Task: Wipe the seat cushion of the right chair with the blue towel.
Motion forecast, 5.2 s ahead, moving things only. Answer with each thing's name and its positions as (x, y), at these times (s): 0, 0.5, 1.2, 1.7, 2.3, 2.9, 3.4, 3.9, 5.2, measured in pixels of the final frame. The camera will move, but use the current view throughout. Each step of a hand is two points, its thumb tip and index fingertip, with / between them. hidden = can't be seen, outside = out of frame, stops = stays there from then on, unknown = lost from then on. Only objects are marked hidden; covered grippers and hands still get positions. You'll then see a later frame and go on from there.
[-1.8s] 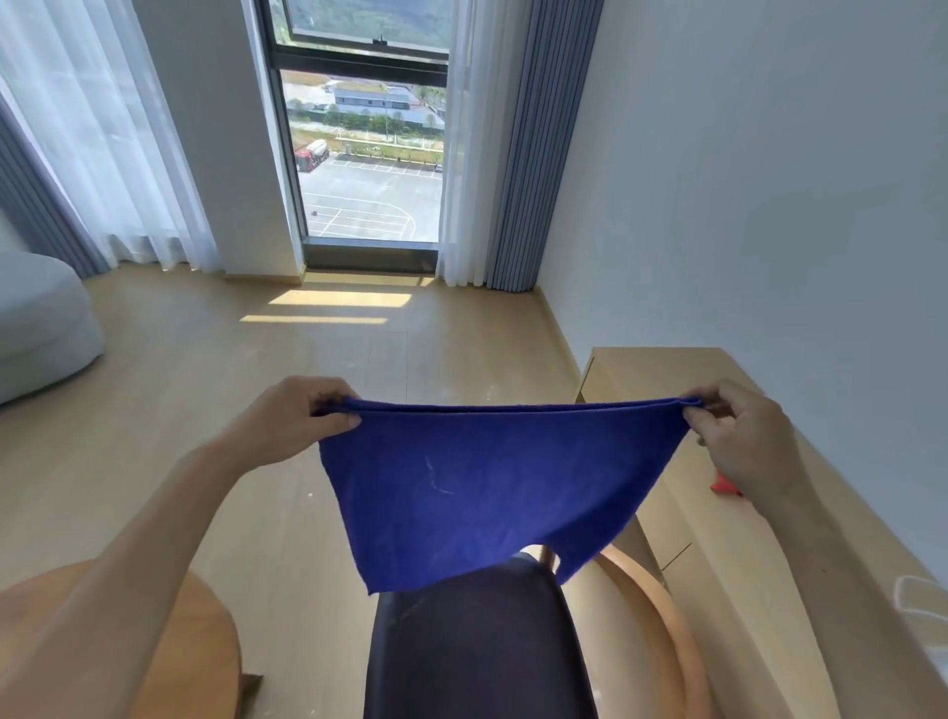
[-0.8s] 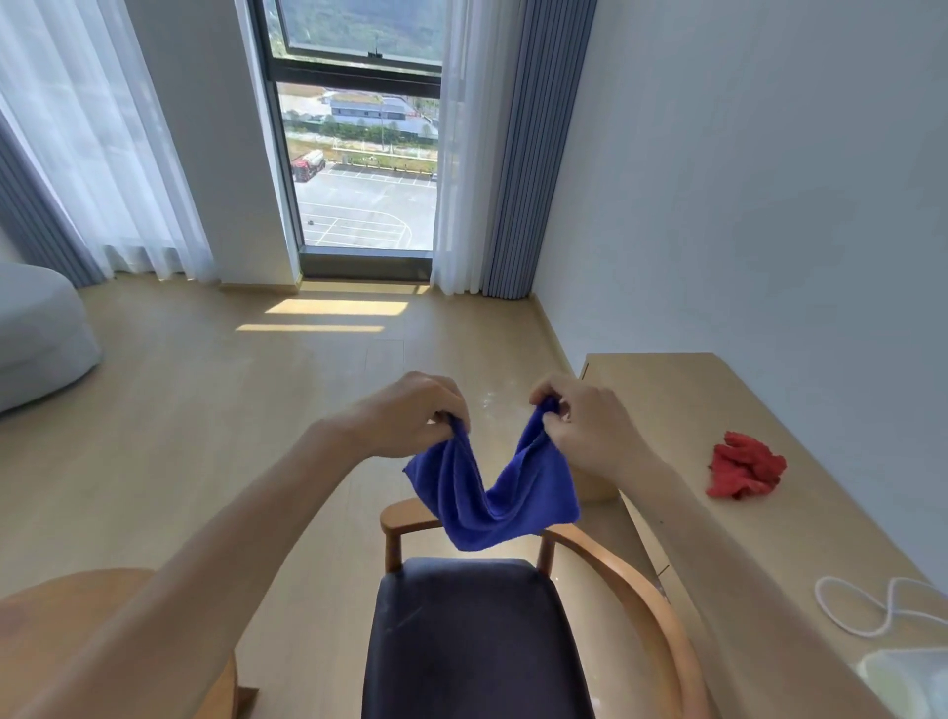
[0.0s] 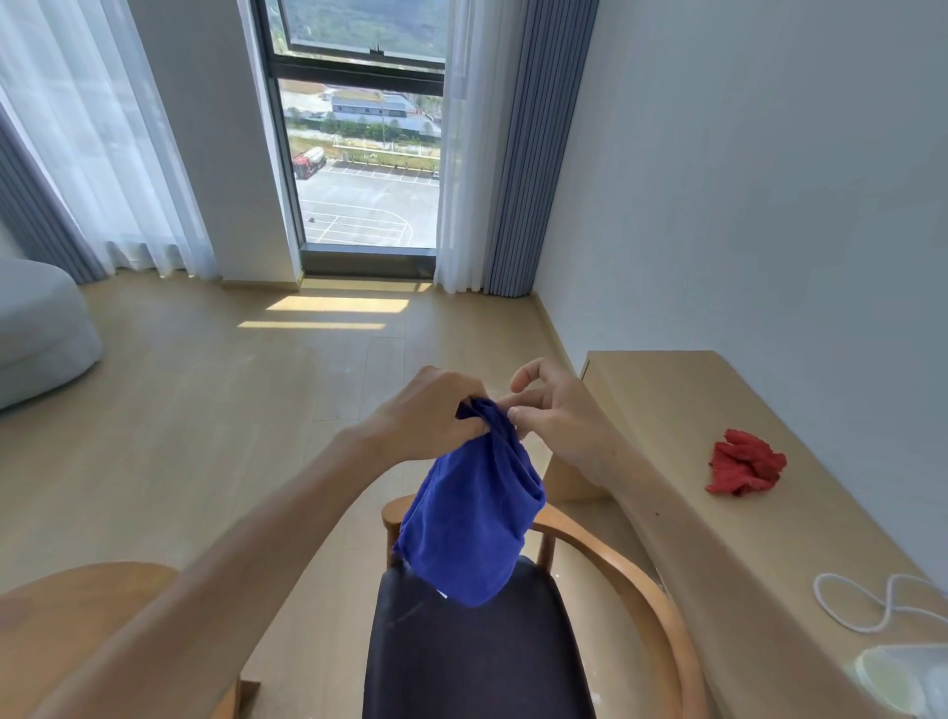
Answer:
blue towel: (471, 511) (457, 478) (467, 479) (474, 480) (478, 463) (474, 455) (478, 470) (484, 480) (489, 472)
left hand: (481, 417)/(489, 414) (457, 388)/(473, 389) (455, 393)/(471, 391) (420, 397)/(427, 399) (427, 376)/(429, 384) (437, 365)/(427, 361) (417, 392)/(436, 362) (431, 422)/(446, 368) (428, 408)/(437, 407)
right hand: (513, 412)/(511, 394) (547, 480)/(507, 480) (524, 490)/(500, 492) (559, 439)/(551, 436) (565, 426)/(558, 399) (568, 399)/(567, 390) (553, 417)/(543, 401) (557, 436)/(548, 395) (561, 416)/(560, 416)

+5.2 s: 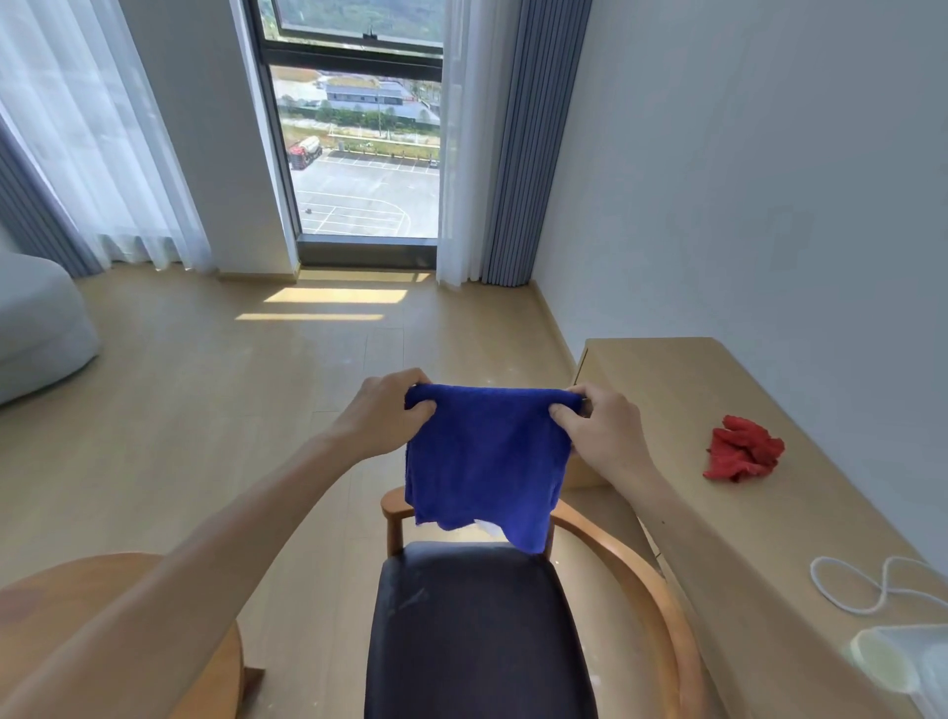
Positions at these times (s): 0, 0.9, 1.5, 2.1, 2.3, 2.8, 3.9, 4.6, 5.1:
blue towel: (486, 460) (519, 440) (505, 535) (438, 588) (438, 611) (438, 614) (415, 654) (450, 542) outside
left hand: (424, 397)/(433, 396) (502, 494)/(489, 439) (489, 572)/(473, 539) (390, 685)/(389, 663) (385, 672)/(384, 650) (393, 661)/(375, 628) (362, 671)/(376, 635) stops
right hand: (558, 403)/(556, 403) (549, 392)/(545, 372) (500, 540)/(518, 485) (470, 615)/(445, 579) (445, 649)/(436, 613) (430, 634)/(417, 607) (427, 661)/(399, 642) (456, 546)/(448, 520) outside

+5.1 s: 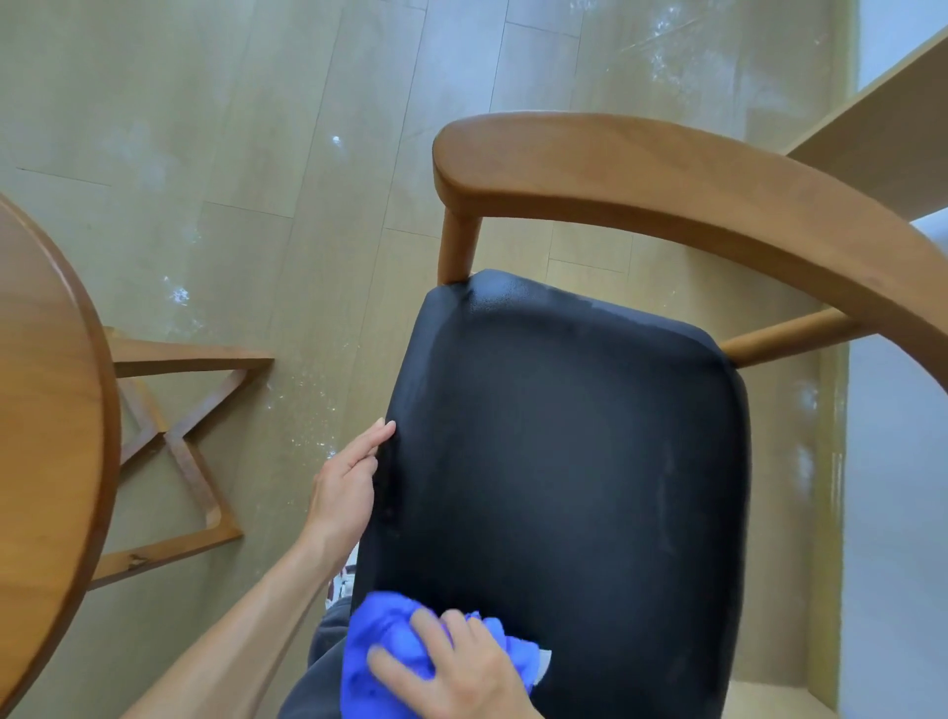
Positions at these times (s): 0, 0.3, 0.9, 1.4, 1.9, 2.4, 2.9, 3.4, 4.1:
blue towel: (415, 645) (466, 399) (420, 655) (727, 394) (461, 716) (707, 564) outside (715, 573) (570, 449)
left hand: (365, 460)/(393, 422) (366, 445)/(394, 419) (373, 431)/(391, 418) (473, 480)/(476, 399) (475, 481)/(475, 398) (474, 484)/(473, 403) (469, 481)/(476, 400) (469, 483)/(476, 400) (605, 509)/(539, 424)
right hand: (424, 650)/(393, 649) (495, 395)/(452, 366) (405, 667)/(410, 671) (736, 412)/(765, 364) outside (706, 584)/(744, 543) outside (733, 594)/(735, 534) (653, 526)/(639, 494)

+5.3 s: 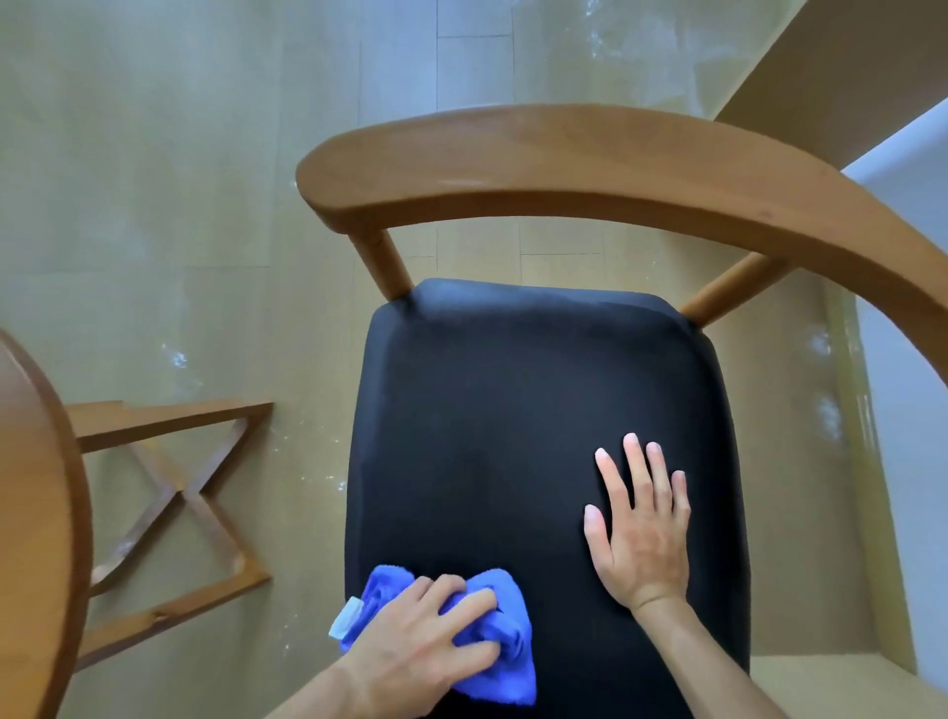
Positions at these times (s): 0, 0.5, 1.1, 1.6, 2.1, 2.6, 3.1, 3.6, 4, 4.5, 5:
blue towel: (467, 626) (443, 328) (453, 640) (452, 376) (460, 687) (432, 423) (545, 666) (628, 370) (606, 506) (555, 505) (643, 438)
left hand: (457, 643)/(474, 651) (434, 352)/(439, 322) (437, 644)/(457, 639) (439, 402)/(440, 372) (438, 708)/(460, 696) (416, 450)/(418, 421) (526, 691)/(548, 668) (614, 395)/(622, 367) (633, 569)/(641, 495) (457, 430)/(448, 376) (459, 430)/(450, 374)
right hand: (595, 503)/(608, 448) (594, 501)/(608, 448) (594, 498)/(609, 447) (595, 498)/(609, 448) (595, 497)/(608, 447) (593, 497)/(606, 447) (596, 497)/(606, 448) (609, 499)/(608, 456) (681, 524)/(676, 485) (581, 510)/(542, 477) (677, 468)/(656, 409)

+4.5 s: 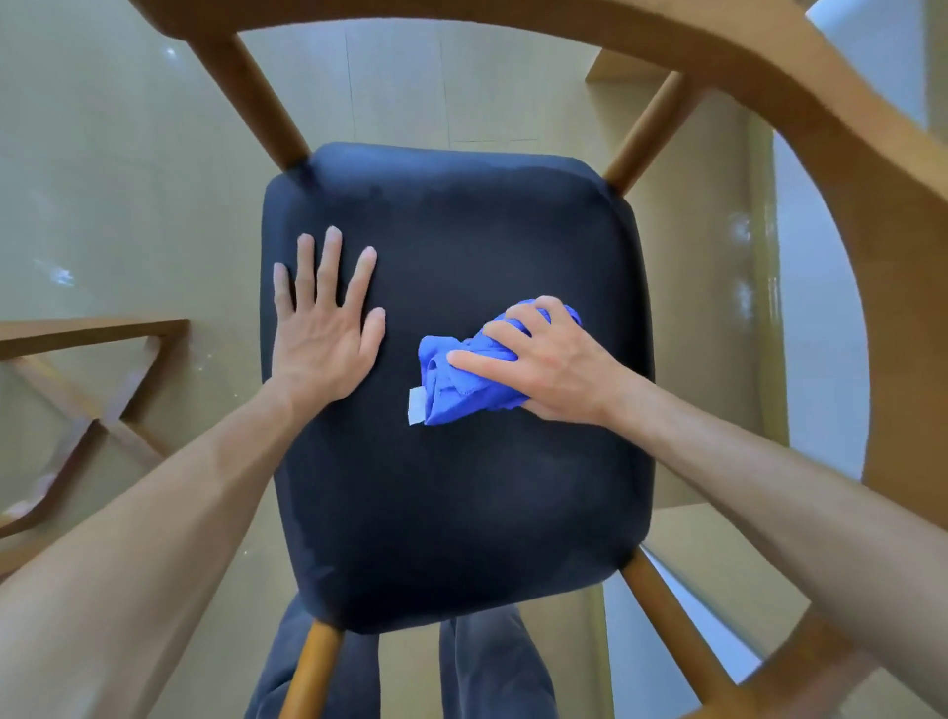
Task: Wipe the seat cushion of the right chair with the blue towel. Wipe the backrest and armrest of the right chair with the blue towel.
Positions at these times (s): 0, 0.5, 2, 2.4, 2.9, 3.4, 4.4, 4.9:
blue towel: (477, 374) (563, 305) (541, 503) (617, 350) outside outside outside outside
left hand: (375, 310)/(361, 254) (377, 309)/(362, 251) (374, 322)/(362, 261) (366, 226)/(343, 135) (301, 190)/(286, 99) (128, 67)/outside outside (272, 29)/outside
right hand: (503, 376)/(462, 346) (595, 330)/(575, 274) (564, 545)/(552, 464) (604, 403)/(659, 275) outside outside outside outside

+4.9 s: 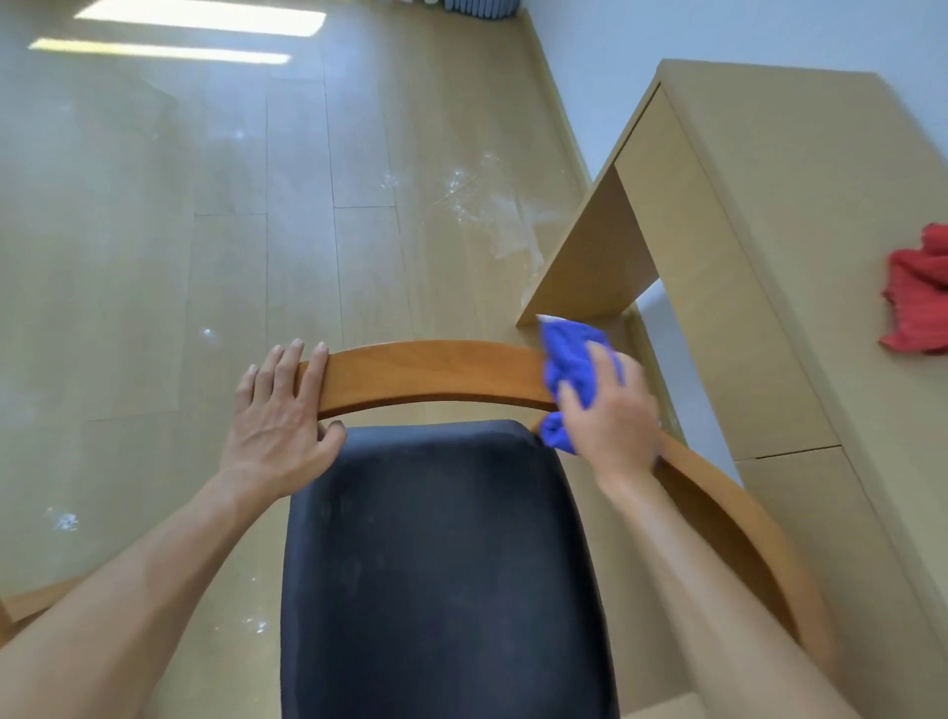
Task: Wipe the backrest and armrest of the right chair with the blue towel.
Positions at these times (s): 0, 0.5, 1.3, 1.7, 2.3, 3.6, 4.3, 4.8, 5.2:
blue towel: (573, 371) (418, 332) (631, 391) (637, 395) (778, 574) outside outside outside outside
left hand: (334, 425)/(315, 354) (329, 424)/(316, 355) (340, 433)/(317, 356) (580, 449)/(609, 369) (573, 450)/(610, 376) outside/(871, 655) (835, 714)/(863, 653) outside/(871, 690) outside
right hand: (571, 389)/(595, 351) (397, 343)/(426, 314) (619, 393)/(654, 374) (618, 400)/(651, 360) (764, 599)/(822, 558) outside outside outside outside

